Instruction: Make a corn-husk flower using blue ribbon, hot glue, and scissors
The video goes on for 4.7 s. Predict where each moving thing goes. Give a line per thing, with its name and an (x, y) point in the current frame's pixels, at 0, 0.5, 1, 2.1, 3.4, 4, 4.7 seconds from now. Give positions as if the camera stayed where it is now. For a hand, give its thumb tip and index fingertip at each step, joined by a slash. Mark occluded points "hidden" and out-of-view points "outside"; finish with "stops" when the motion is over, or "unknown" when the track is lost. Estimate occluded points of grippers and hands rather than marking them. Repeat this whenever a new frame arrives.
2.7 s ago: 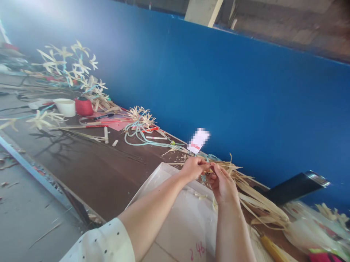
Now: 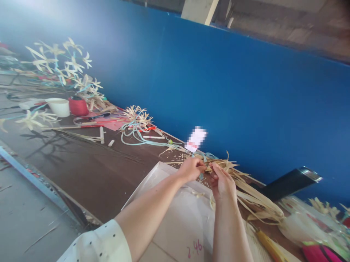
small corn-husk flower piece: (208, 167) (211, 168) (214, 169) (204, 165) (202, 163) (205, 167) (208, 169)
left hand: (206, 167)/(204, 171) (206, 168)/(205, 172) (205, 167)/(203, 171) (207, 166)/(203, 170) (199, 162)/(198, 166) (204, 164)/(204, 165) (208, 167)/(204, 170)
right hand: (214, 164)/(214, 164) (219, 163)/(219, 164) (225, 165)/(226, 168) (209, 164)/(208, 164) (215, 164)/(215, 157) (208, 167)/(208, 165) (215, 165)/(216, 165)

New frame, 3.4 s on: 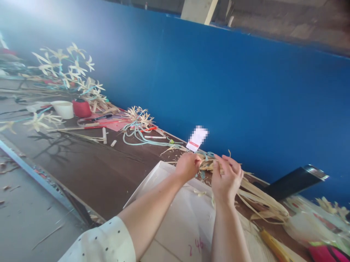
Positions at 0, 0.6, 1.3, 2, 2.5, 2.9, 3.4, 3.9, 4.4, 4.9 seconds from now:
small corn-husk flower piece: (202, 162) (206, 166) (209, 167) (209, 166) (211, 164) (211, 164) (208, 167) (208, 166) (208, 169) (211, 171)
left hand: (200, 161)/(199, 164) (205, 163)/(204, 164) (209, 166)/(205, 169) (209, 166)/(207, 172) (209, 163)/(208, 162) (209, 167)/(207, 167) (210, 168)/(204, 170) (207, 166)/(205, 163) (206, 169)/(206, 168) (214, 172)/(209, 173)
right hand: (216, 162)/(216, 155) (209, 166)/(209, 164) (215, 163)/(217, 163) (217, 163)/(218, 163) (218, 161)/(220, 162) (217, 162)/(219, 162) (216, 163)/(217, 163) stops

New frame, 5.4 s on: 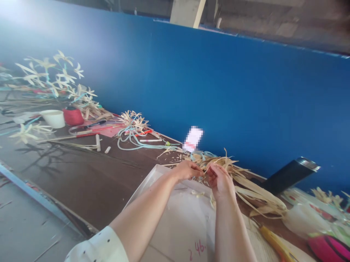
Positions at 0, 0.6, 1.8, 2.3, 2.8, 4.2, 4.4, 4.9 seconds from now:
left hand: (205, 174)/(203, 174) (207, 170)/(207, 169) (204, 166)/(204, 166) (203, 163)/(203, 164) (205, 165)/(204, 165) (204, 166)/(207, 165) (205, 167)/(207, 166) (204, 163)/(204, 164)

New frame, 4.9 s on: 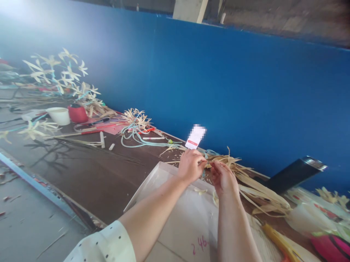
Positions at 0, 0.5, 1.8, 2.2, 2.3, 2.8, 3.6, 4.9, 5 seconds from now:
small corn-husk flower piece: (208, 164) (208, 165) (215, 167) (215, 168) (214, 167) (214, 167) (213, 166) stops

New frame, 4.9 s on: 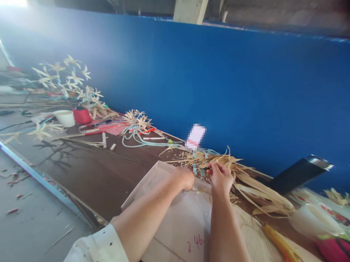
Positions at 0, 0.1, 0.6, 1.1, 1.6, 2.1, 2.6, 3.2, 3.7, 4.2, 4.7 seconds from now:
small corn-husk flower piece: (210, 164) (211, 164) (206, 162) (205, 162) (206, 161) (206, 161) (205, 161) (205, 161) (205, 161) (205, 162) (202, 161)
left hand: (186, 189)/(189, 184) (187, 187)/(189, 183) (200, 162)/(202, 162) (202, 161)/(203, 162) (203, 162)/(203, 163) (202, 162)/(203, 162) (202, 161)/(203, 163) (203, 162)/(203, 163) (204, 159)/(205, 160) stops
right hand: (212, 162)/(212, 163) (213, 162)/(213, 163) (210, 160)/(211, 162) (208, 160)/(209, 161) (209, 160)/(210, 160) (210, 160)/(210, 160) (210, 159)/(210, 160) (211, 159)/(212, 161) (210, 159)/(210, 160) (209, 159)/(210, 160) (205, 160)/(206, 158)

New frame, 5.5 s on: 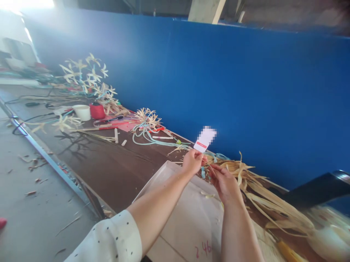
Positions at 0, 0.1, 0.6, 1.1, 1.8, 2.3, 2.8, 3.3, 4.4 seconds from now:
small corn-husk flower piece: (208, 164) (206, 163) (214, 163) (217, 165) (217, 167) (217, 168) (217, 167) (222, 167) (222, 169)
left hand: (203, 154)/(203, 155) (201, 152)/(201, 153) (210, 156)/(209, 157) (215, 163)/(215, 164) (216, 165)/(216, 166) (216, 165)/(216, 167) (215, 165)/(215, 167) (219, 169)/(221, 164) (219, 168)/(216, 171)
right hand: (210, 167)/(212, 165) (204, 167)/(206, 163) (220, 163)/(221, 161) (226, 164)/(225, 161) (226, 164)/(225, 161) (226, 164)/(225, 161) (223, 164)/(223, 161) (229, 164)/(233, 164) (231, 166)/(234, 165)

